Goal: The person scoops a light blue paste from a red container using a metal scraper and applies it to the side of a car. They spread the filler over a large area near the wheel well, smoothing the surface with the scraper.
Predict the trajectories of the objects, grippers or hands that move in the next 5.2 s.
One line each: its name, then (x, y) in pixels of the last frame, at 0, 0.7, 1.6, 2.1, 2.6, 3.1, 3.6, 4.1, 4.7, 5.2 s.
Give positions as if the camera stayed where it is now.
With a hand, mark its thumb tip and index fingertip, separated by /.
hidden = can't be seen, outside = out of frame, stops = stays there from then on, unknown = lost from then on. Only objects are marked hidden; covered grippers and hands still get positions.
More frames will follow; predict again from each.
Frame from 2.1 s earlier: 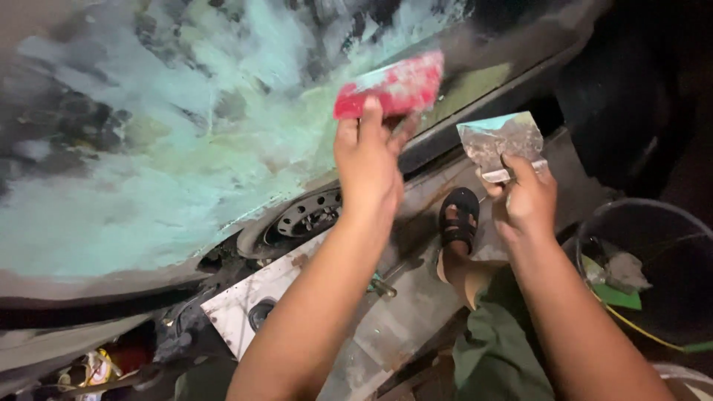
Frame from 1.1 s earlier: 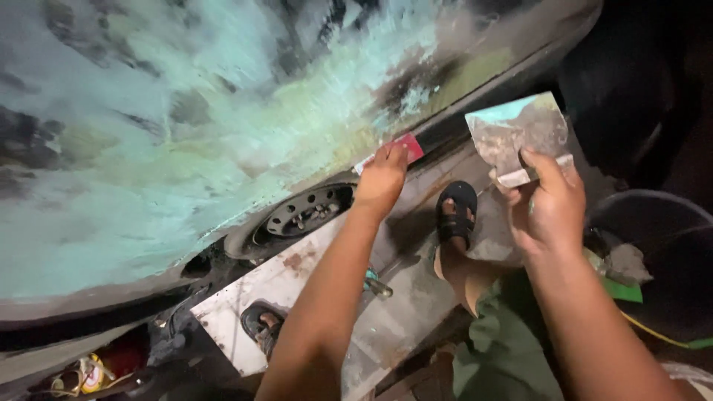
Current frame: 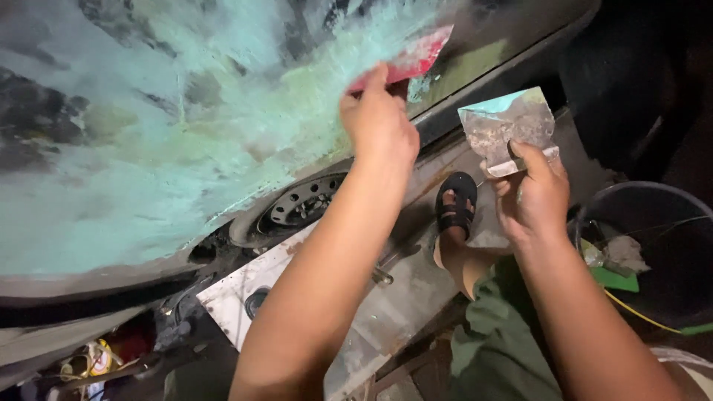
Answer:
red plastic spreader: (403, 61) (369, 110) (399, 162) (407, 72) (271, 235) (260, 251) (272, 248) (363, 193) (315, 140) (332, 154)
metal scraper: (509, 130) (505, 126) (497, 136) (497, 137) (410, 155) (366, 159) (375, 145) (449, 167) stops
left hand: (379, 68)/(366, 80) (389, 122)/(401, 104) (391, 167)/(389, 165) (383, 85)/(380, 91) (254, 245)/(251, 228) (244, 271)/(256, 264) (258, 263)/(266, 257) (356, 202)/(357, 198) (312, 160)/(313, 151) (343, 170)/(350, 150)
right hand: (512, 144)/(523, 138) (508, 136)/(519, 131) (502, 148)/(500, 149) (500, 150)/(505, 144) (420, 187)/(414, 160) (369, 161)/(375, 177) (371, 155)/(393, 142) (453, 180)/(461, 176) (459, 181)/(465, 178) (465, 181)/(468, 180)

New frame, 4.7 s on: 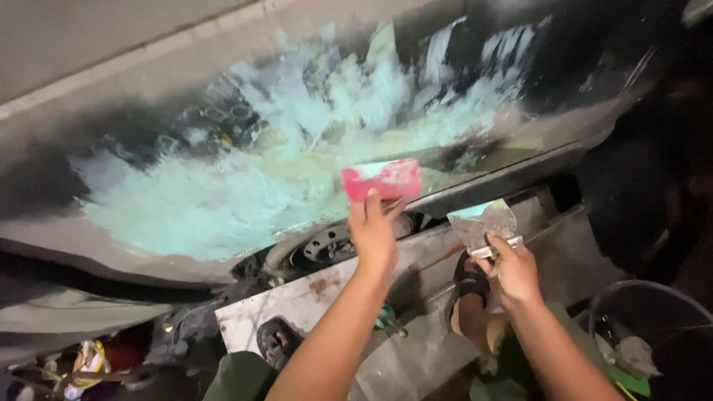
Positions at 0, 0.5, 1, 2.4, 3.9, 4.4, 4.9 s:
red plastic spreader: (381, 180) (393, 194) (400, 210) (383, 199) (349, 303) (314, 297) (333, 287)
metal scraper: (485, 227) (485, 223) (496, 223) (494, 226) (380, 291) (383, 276) (400, 275)
left hand: (376, 195)/(377, 188) (399, 208)/(409, 192) (406, 217)/(414, 207) (384, 215)/(367, 190) (328, 298)/(342, 286) (290, 298)/(306, 283) (325, 302)/(333, 281)
right hand: (491, 238)/(495, 238) (496, 239)/(498, 240) (505, 236)/(505, 238) (500, 235)/(500, 239) (403, 298)/(385, 283) (406, 287)/(391, 275) (412, 279)/(424, 278)

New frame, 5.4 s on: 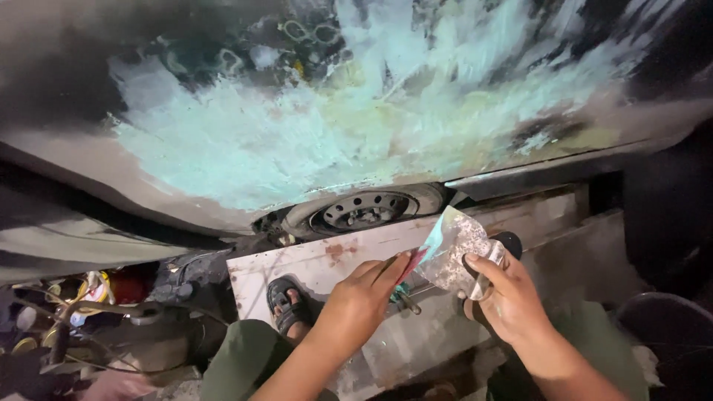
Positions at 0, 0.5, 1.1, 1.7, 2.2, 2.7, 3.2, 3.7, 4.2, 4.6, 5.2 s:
red plastic spreader: (411, 265) (402, 283) (405, 295) (373, 258) (406, 274) (391, 265) (389, 291) (359, 255) (394, 279) (411, 288) (381, 279)
metal scraper: (457, 253) (451, 276) (436, 287) (466, 254) (458, 256) (480, 246) (442, 297) (460, 255) (442, 260) (473, 248) (451, 288)
left hand: (384, 293)/(406, 255) (379, 273)/(389, 267) (380, 281)/(394, 267) (356, 275)/(364, 266) (392, 291)/(398, 266) (384, 282)/(392, 270) (374, 277)/(381, 272) (346, 270)/(355, 256) (385, 293)/(392, 264) (400, 304)/(401, 292) (357, 272)/(362, 259)
right hand: (471, 258)/(479, 260) (476, 284)/(465, 264) (466, 303)/(440, 288) (484, 266)/(485, 269) (468, 266)/(482, 298) (493, 258)/(485, 248) (476, 326)/(447, 294) (473, 267)/(474, 256) (455, 268)/(473, 305) (487, 263)/(489, 267) (486, 303)/(460, 286)

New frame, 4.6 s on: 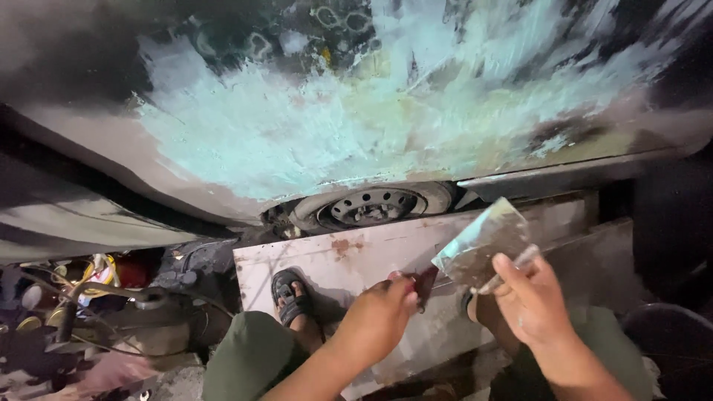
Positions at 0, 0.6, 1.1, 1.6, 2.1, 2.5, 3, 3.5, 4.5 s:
red plastic spreader: (421, 283) (393, 272) (395, 260) (412, 264) (412, 273) (382, 252) (359, 231) (354, 234) (381, 231)
metal scraper: (486, 246) (463, 284) (456, 254) (450, 257) (487, 238) (574, 204) (520, 213) (578, 158) (628, 107)
left hand: (410, 298)/(411, 286) (370, 264)/(374, 252) (387, 275)/(393, 259) (378, 293)/(405, 260) (394, 293)/(394, 279) (361, 251)/(365, 244) (336, 236)/(340, 230) (330, 242)/(334, 232) (361, 232)/(360, 222)
right hand: (498, 261)/(501, 265) (498, 301)/(472, 283) (472, 266)/(489, 279) (463, 268)/(475, 292) (500, 252)/(500, 264) (574, 220)/(573, 230) (530, 235)/(530, 228) (584, 168)/(592, 166) (653, 112)/(647, 100)

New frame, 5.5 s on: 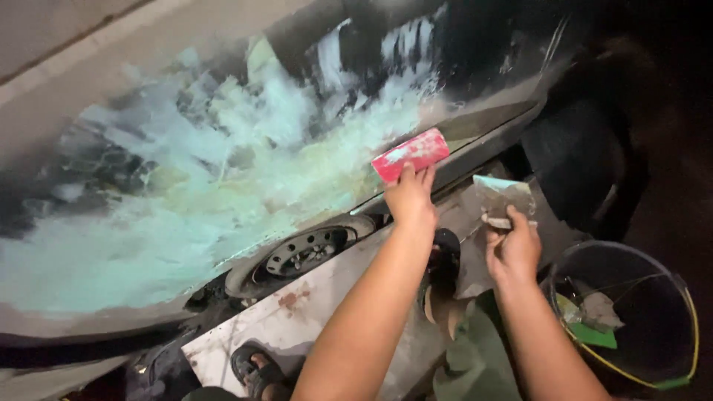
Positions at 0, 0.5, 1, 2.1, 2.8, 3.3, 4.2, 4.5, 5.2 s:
red plastic spreader: (410, 155) (416, 73) (416, 153) (415, 116) (381, 201) (402, 181) (349, 156) (329, 304) (262, 368)
metal scraper: (504, 200) (499, 209) (501, 209) (502, 211) (515, 212) (516, 209) (495, 204) (425, 229) (305, 358)
left hand: (410, 165)/(407, 164) (413, 88)/(402, 83) (416, 158)/(411, 156) (439, 123)/(439, 125) (403, 200)/(401, 201) (402, 191)/(392, 190) (336, 172)/(339, 160) (317, 308)/(323, 305) (250, 371)/(259, 368)
right hand: (510, 209)/(514, 214) (504, 217)/(505, 222) (506, 218)/(510, 224) (509, 218)/(509, 225) (522, 219)/(522, 225) (521, 220)/(524, 226) (502, 217)/(504, 216) (438, 243)/(439, 242) (329, 387)/(317, 355)

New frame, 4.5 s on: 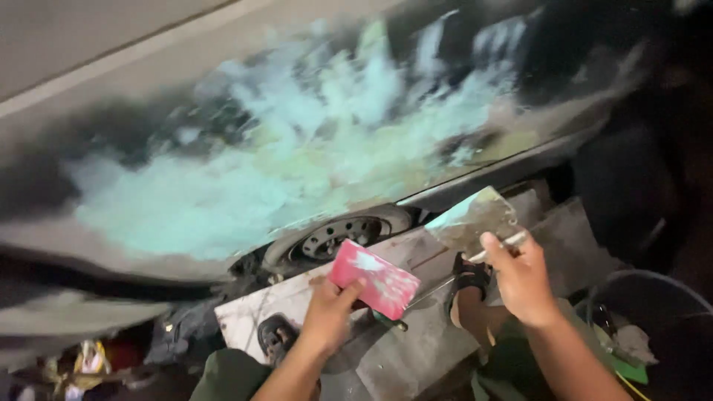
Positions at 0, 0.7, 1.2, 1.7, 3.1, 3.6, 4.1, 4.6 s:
red plastic spreader: (373, 280) (311, 322) (298, 316) (298, 321) (334, 332) (291, 305) (297, 310) (335, 322)
metal scraper: (476, 224) (356, 317) (394, 276) (410, 276) (358, 322) (378, 298) (390, 284) (388, 286)
left hand: (362, 281)/(366, 280) (300, 323)/(308, 322) (285, 323)/(294, 324) (298, 323)/(304, 304) (321, 325)/(326, 316) (275, 311)/(281, 314) (296, 319)/(299, 325) (333, 330)/(330, 331)
right hand: (488, 239)/(488, 239) (379, 345)/(369, 315) (421, 282)/(409, 277) (426, 280)/(426, 277) (379, 346)/(364, 318) (403, 309)/(388, 297) (402, 291)/(418, 289) (396, 293)/(403, 270)

